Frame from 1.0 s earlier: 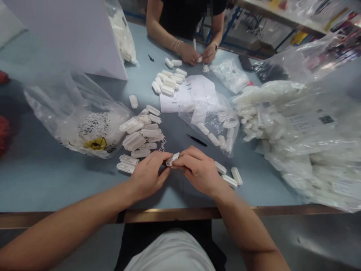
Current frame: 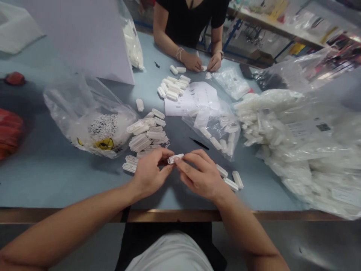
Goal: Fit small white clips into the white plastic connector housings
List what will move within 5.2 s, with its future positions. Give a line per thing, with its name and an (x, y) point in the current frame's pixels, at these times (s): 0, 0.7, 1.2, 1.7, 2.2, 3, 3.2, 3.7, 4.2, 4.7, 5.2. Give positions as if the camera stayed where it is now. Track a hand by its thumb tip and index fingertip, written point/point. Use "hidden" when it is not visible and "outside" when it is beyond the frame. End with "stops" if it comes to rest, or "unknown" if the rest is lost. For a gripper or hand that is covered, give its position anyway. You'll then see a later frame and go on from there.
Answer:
white plastic connector housing: (175, 158) (183, 175) (181, 171) (176, 158) (173, 158) (173, 159) (174, 158) (183, 171) (180, 166) (176, 159) (173, 160)
left hand: (173, 163)/(172, 157) (179, 180)/(181, 177) (177, 175)/(179, 172) (176, 164)/(172, 155) (173, 162)/(171, 154) (175, 164)/(172, 155) (176, 164)/(172, 155) (179, 175)/(179, 171) (178, 171)/(177, 166) (177, 163)/(173, 157) (177, 165)/(173, 159)
right hand: (182, 168)/(171, 160) (174, 145)/(171, 144) (173, 144)/(171, 144) (187, 153)/(183, 155) (183, 161)/(175, 164) (182, 163)/(173, 162) (184, 164)/(174, 160) (181, 148)/(177, 146) (176, 144)/(173, 144) (190, 156)/(188, 156) (183, 160)/(178, 162)

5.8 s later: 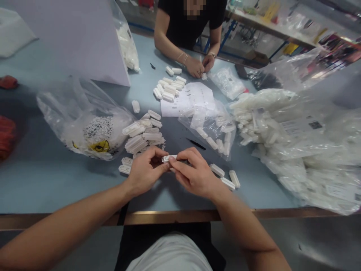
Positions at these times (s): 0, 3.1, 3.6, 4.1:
white plastic connector housing: (169, 158) (180, 158) stops
thin black pen-like tool: (196, 144) (196, 144) (194, 146) (210, 134)
right hand: (177, 168)/(167, 162) (200, 146)/(195, 145) (201, 146)/(196, 144) (209, 138)/(203, 129)

